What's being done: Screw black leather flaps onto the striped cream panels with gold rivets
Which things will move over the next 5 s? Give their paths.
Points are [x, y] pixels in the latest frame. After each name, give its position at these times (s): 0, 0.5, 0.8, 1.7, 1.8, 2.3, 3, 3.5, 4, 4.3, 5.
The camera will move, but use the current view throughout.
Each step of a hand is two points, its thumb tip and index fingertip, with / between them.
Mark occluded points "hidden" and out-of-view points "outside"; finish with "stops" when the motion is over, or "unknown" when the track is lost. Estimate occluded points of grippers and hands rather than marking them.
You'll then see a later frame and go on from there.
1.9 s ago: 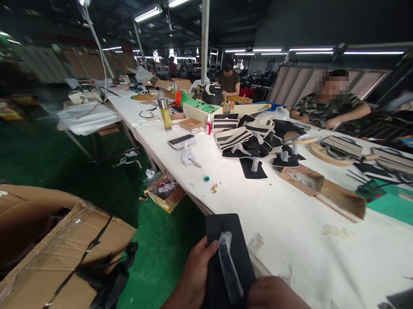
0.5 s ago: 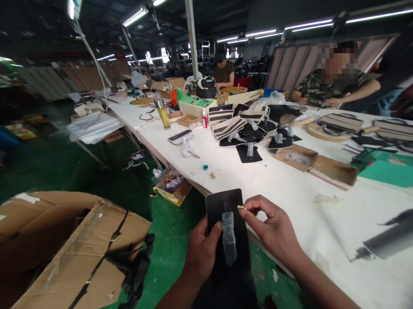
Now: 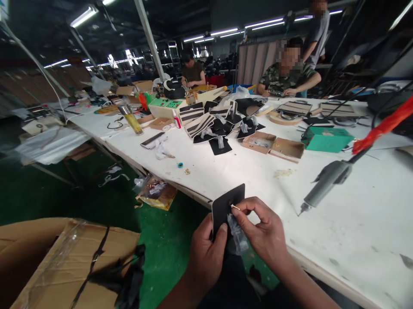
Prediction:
striped cream panel with black leather side: [230, 230] [241, 230] [242, 230] [242, 230] [247, 239] [252, 249] [256, 224] [246, 242] [248, 249] [248, 247] [250, 244]
gold rivet: [235, 207] [250, 217] [248, 218] hidden hidden hidden hidden hidden hidden hidden hidden
left hand: [231, 221]/[233, 210] [240, 230]/[239, 211] [242, 234]/[242, 212] [251, 253]/[243, 218] [257, 256]/[248, 219] [259, 216]/[240, 190] [259, 221]/[256, 207] [264, 216]/[260, 205] [260, 214]/[260, 192] [262, 216]/[265, 210] [262, 218]/[265, 210]
right hand: [242, 209]/[243, 213] [258, 221]/[260, 226] [256, 221]/[257, 225] [247, 255]/[240, 220] [254, 235]/[246, 224] [270, 216]/[255, 216] [263, 216]/[265, 223] [269, 216]/[270, 218] [269, 215]/[271, 216] [269, 214]/[270, 215] [284, 176]/[285, 175]

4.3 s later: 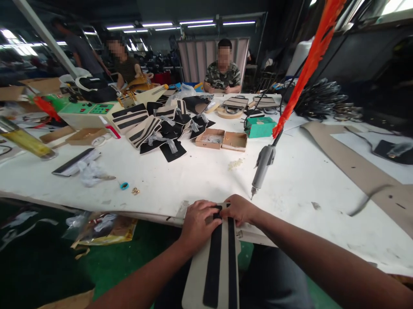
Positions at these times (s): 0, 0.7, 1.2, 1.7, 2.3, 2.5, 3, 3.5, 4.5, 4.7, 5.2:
striped cream panel with black leather side: [214, 262] [216, 257] [220, 266] [221, 267] [220, 271] [220, 271] [219, 267] [218, 263] [221, 274] stops
grey electric screwdriver: [263, 167] [263, 167] [263, 167] [263, 167] [263, 167] [263, 167] [263, 167] [263, 167] [236, 179] stops
right hand: [228, 216]/[230, 215] [237, 171]/[239, 169] [238, 179]/[239, 181] [233, 180]/[235, 182] [225, 215]/[226, 217] [224, 214]/[228, 215] [223, 211]/[229, 216] [267, 167]/[275, 165] [218, 186]/[229, 194] [219, 185]/[229, 194] [218, 189]/[226, 199]

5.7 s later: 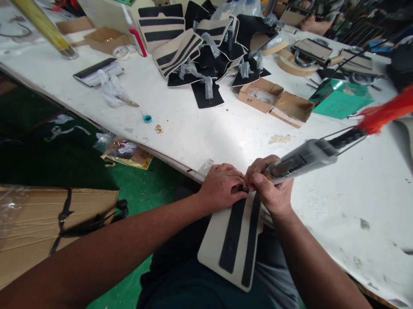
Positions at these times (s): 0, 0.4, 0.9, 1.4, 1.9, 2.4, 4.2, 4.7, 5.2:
striped cream panel with black leather side: [231, 236] [231, 237] [234, 239] [231, 238] [228, 216] [237, 202] hidden [216, 196] [148, 210]
grey electric screwdriver: [298, 162] [295, 163] [298, 166] [294, 168] [337, 151] [335, 162] hidden hidden hidden
left hand: [254, 194]/[251, 185] [253, 193]/[250, 185] [254, 193]/[252, 186] [253, 195]/[251, 186] [246, 194]/[251, 187] [242, 194]/[249, 187] unknown
right hand: [257, 174]/[262, 175] [256, 176]/[262, 175] [259, 174]/[265, 177] [259, 177]/[263, 179] [346, 142]/[310, 150] [350, 164]/[352, 160] unknown

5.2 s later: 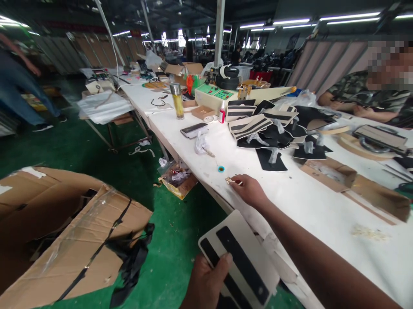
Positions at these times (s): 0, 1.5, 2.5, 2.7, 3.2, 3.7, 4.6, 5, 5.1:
striped cream panel with black leather side: [239, 262] outside outside outside outside outside outside outside outside
gold rivet: [230, 180] [313, 286] outside outside outside hidden hidden hidden hidden
left hand: [236, 250]/[239, 245] outside outside outside outside outside [344, 294]/[347, 291] [344, 290]/[342, 277] [344, 289]/[335, 258]
right hand: [238, 181]/[237, 181] outside/[321, 301] outside outside outside outside [358, 297]/outside [355, 293]/outside [354, 293]/[362, 306]

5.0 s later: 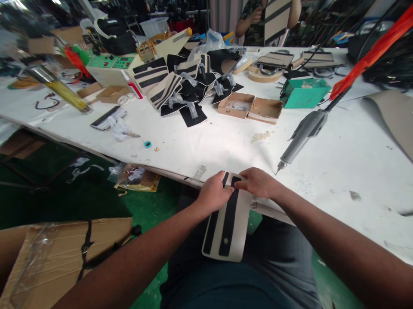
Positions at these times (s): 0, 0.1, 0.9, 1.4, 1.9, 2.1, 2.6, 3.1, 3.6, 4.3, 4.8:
left hand: [237, 185]/[238, 179] [237, 185]/[235, 170] [240, 189]/[240, 178] [237, 188]/[237, 181] stops
right hand: [243, 183]/[250, 188] [243, 183]/[249, 187] [240, 180]/[248, 184] [253, 153]/[254, 150] [256, 145]/[255, 145] [254, 149]/[254, 150] [256, 150]/[256, 151] [258, 150]/[258, 151] [250, 151]/[252, 152] [238, 184]/[242, 186] [240, 181]/[241, 181]

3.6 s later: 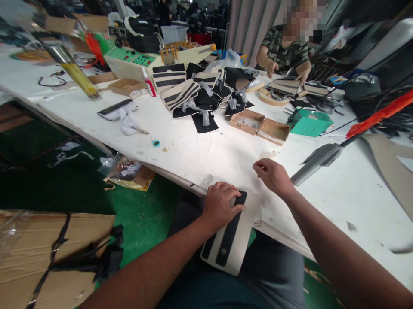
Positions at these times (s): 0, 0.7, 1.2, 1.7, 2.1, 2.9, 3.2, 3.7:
grey electric screwdriver: [315, 163] [315, 163] [315, 163] [310, 162] [308, 171] [282, 171] [282, 169] [277, 171]
right hand: [261, 167]/[260, 168] [247, 198]/[249, 200] [249, 195]/[249, 195] [312, 161]/[318, 162] [292, 163]/[293, 169] [255, 173]/[261, 181] [254, 174]/[259, 180] [247, 179]/[253, 181]

